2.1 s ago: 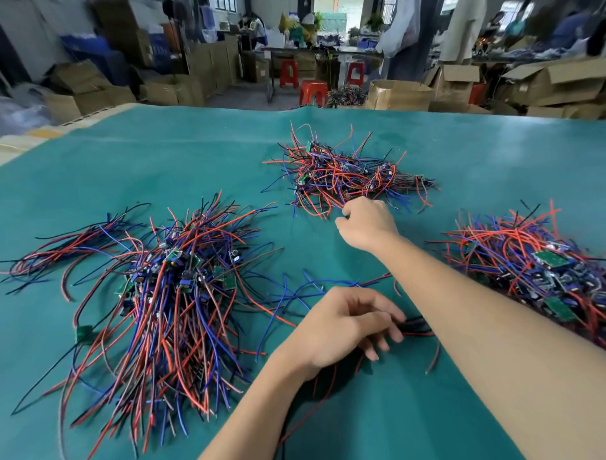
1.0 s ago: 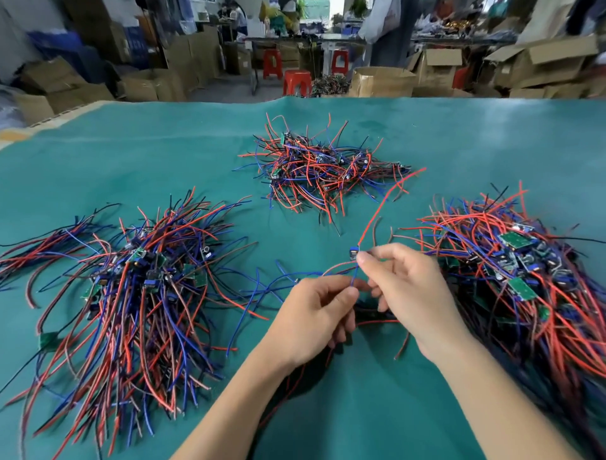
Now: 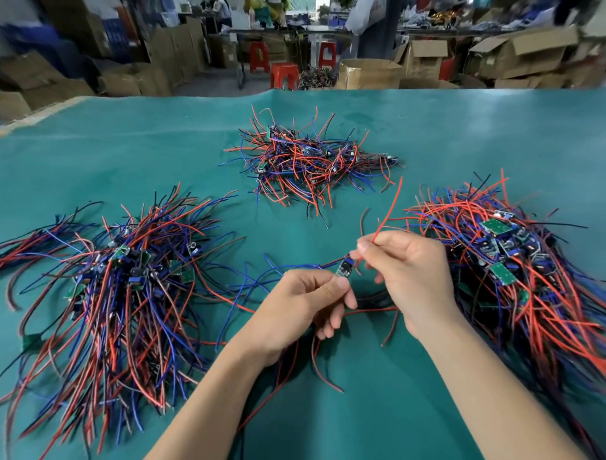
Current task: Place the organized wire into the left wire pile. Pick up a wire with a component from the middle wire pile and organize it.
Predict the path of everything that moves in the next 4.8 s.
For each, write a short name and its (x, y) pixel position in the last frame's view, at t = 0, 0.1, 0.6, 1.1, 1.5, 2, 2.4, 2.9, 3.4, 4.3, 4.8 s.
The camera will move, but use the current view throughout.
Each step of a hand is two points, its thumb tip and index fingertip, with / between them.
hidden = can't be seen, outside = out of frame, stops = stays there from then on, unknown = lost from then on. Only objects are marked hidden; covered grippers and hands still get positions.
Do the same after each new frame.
small circuit board with red and dark wires: (347, 267) (349, 270) (342, 261) (513, 189) (503, 212) (494, 234) stops
small circuit board with red, blue and black wires: hidden hidden hidden hidden hidden hidden (309, 204) (302, 247) (325, 264) (341, 286) (327, 259)
left hand: (348, 279)/(354, 306) (351, 282)/(354, 310) (340, 273)/(351, 298) (339, 283)/(356, 298) (337, 282)/(351, 291) (334, 286)/(348, 290) (316, 266)/(325, 258) (311, 257)/(327, 259) (324, 269)/(338, 285) (363, 299)/(340, 305) (328, 272)/(336, 272)
right hand: (361, 244)/(358, 248) (381, 234)/(378, 240) (325, 268)/(328, 264) (485, 174)/(491, 157) (392, 205)/(399, 199) (316, 198)/(308, 194) (306, 210)/(312, 218) (313, 277)/(331, 298) (328, 254)/(326, 261) (441, 203)/(420, 209) (318, 270)/(325, 236)

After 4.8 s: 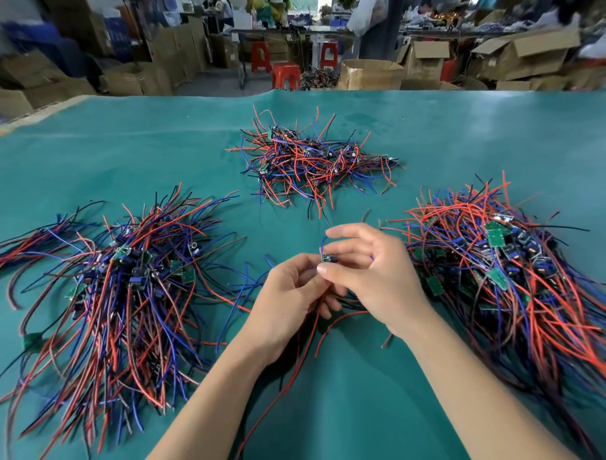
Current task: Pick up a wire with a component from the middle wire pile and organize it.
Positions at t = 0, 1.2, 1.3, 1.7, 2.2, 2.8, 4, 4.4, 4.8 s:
small circuit board with red, blue and black wires: (328, 260) (455, 251) (466, 250) stops
small circuit board with red, blue and black wires: hidden hidden hidden (312, 216) (316, 253) (334, 260) (338, 265) (342, 272) (350, 282)
left hand: (328, 273)/(336, 273) (338, 288)/(347, 291) (337, 288)/(347, 292) (310, 254)/(324, 259) (318, 261)/(329, 266) (331, 268)/(332, 279) (340, 269)/(335, 284) (342, 276)/(329, 294) (351, 285)/(337, 298)
right hand: (319, 271)/(326, 237) (340, 201)/(361, 208) (309, 209)/(332, 215) (318, 225)/(332, 242) (321, 268)/(333, 283) (333, 272)/(331, 258) (342, 256)/(341, 239) (348, 254)/(346, 252) (389, 235)/(387, 233)

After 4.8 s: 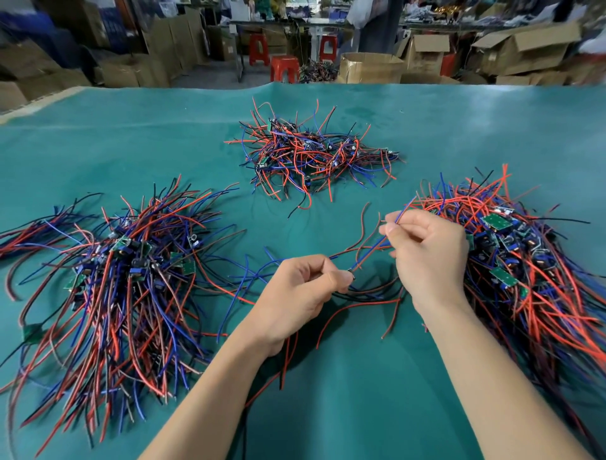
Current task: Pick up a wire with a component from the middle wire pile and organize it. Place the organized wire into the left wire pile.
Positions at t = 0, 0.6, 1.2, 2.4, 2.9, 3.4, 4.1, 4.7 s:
small circuit board with red, blue and black wires: (349, 273) (334, 255) (376, 217) (180, 239) stops
small circuit board with red, blue and black wires: hidden hidden hidden (310, 191) (320, 255) (332, 261) (339, 263) (347, 278)
left hand: (351, 276)/(336, 289) (327, 258)/(337, 263) (342, 275)/(353, 293) (326, 277)/(336, 273) (320, 252)/(328, 255) (336, 277)/(332, 259) (346, 270)/(341, 278) (353, 286)/(340, 293)
right hand: (389, 227)/(386, 225) (429, 201)/(409, 209) (372, 217)/(370, 215) (319, 209)/(319, 201) (333, 309)/(330, 302) (338, 253)/(337, 259) (346, 261)/(335, 260) (374, 232)/(377, 240)

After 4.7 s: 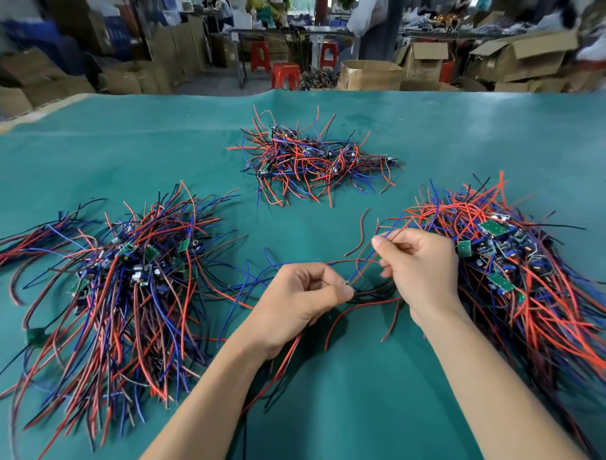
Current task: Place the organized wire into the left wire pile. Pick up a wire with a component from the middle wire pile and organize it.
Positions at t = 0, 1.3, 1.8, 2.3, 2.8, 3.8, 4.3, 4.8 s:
small circuit board with red, blue and black wires: (347, 284) (388, 219) (246, 107) (166, 240) stops
small circuit board with red, blue and black wires: hidden hidden hidden hidden (285, 210) (341, 265) (348, 265) (332, 248)
left hand: (353, 291)/(340, 298) (345, 284)/(356, 305) (350, 296)/(354, 297) (339, 292)/(346, 292) (312, 261)/(315, 251) (339, 273)/(345, 281) (346, 274)/(352, 299) (337, 263)/(347, 285)
right hand: (374, 238)/(377, 246) (370, 214)/(371, 220) (224, 115)/(238, 124) (281, 212)/(273, 206) (324, 221)/(321, 219) (341, 254)/(332, 254) (380, 223)/(382, 244) (323, 260)/(323, 263)

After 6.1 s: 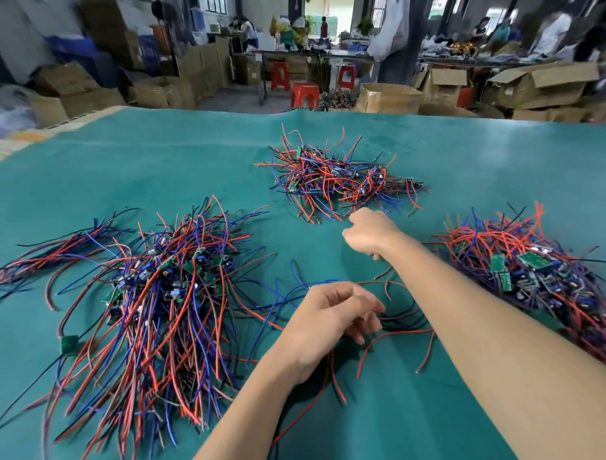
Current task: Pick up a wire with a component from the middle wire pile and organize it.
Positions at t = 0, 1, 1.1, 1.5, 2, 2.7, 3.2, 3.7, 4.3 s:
small circuit board with red, blue and black wires: hidden (342, 262) (347, 268) (352, 272) (360, 300) (367, 290) (369, 291) (373, 300) (375, 303)
left hand: (373, 303)/(384, 313) (365, 282)/(367, 321) (371, 292)/(367, 331) (376, 293)/(364, 337) (361, 287)/(374, 291) (372, 290)/(379, 295) (367, 289)/(369, 305) (367, 291)/(368, 311) (372, 295)/(369, 313)
right hand: (352, 235)/(353, 227) (380, 270)/(368, 284) (375, 266)/(364, 276) (361, 288)/(357, 277) (384, 281)/(374, 275) (375, 279)/(368, 281) (370, 296)/(365, 285) (393, 278)/(397, 277) (386, 272)/(383, 286)

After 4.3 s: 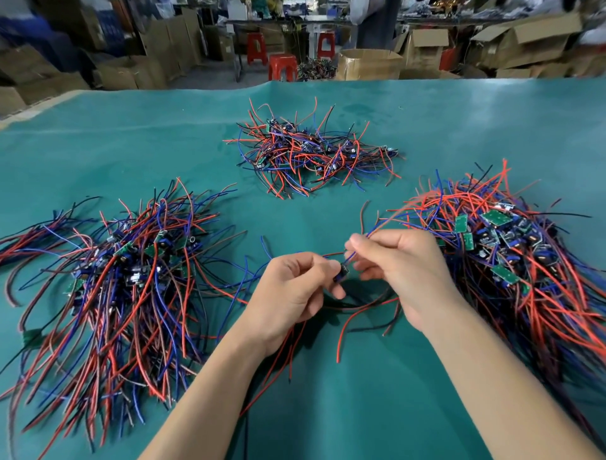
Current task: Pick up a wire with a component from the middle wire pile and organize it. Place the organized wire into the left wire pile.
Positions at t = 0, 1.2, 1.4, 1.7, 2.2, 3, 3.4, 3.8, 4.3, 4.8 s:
small circuit board with red, blue and black wires: (340, 271) (425, 196) (549, 133) (486, 201) hidden hidden hidden hidden hidden hidden
small circuit board with red, blue and black wires: hidden hidden hidden hidden hidden (327, 252) (338, 254) (342, 260) (350, 271) (320, 247)
left hand: (336, 263)/(333, 280) (346, 277)/(354, 292) (346, 277)/(352, 292) (339, 278)/(349, 283) (335, 281)/(344, 282) (322, 261)/(329, 259) (324, 274)/(334, 262) (341, 261)/(334, 283) (347, 269)/(342, 290) (321, 263)/(334, 259)
right hand: (351, 239)/(348, 253) (427, 178)/(424, 182) (567, 94)/(541, 112) (471, 190)/(498, 191) (316, 193)/(320, 194) (333, 332)/(320, 337) (343, 242)/(338, 251) (336, 249)/(340, 257) (409, 201)/(410, 216) (319, 253)/(317, 251)

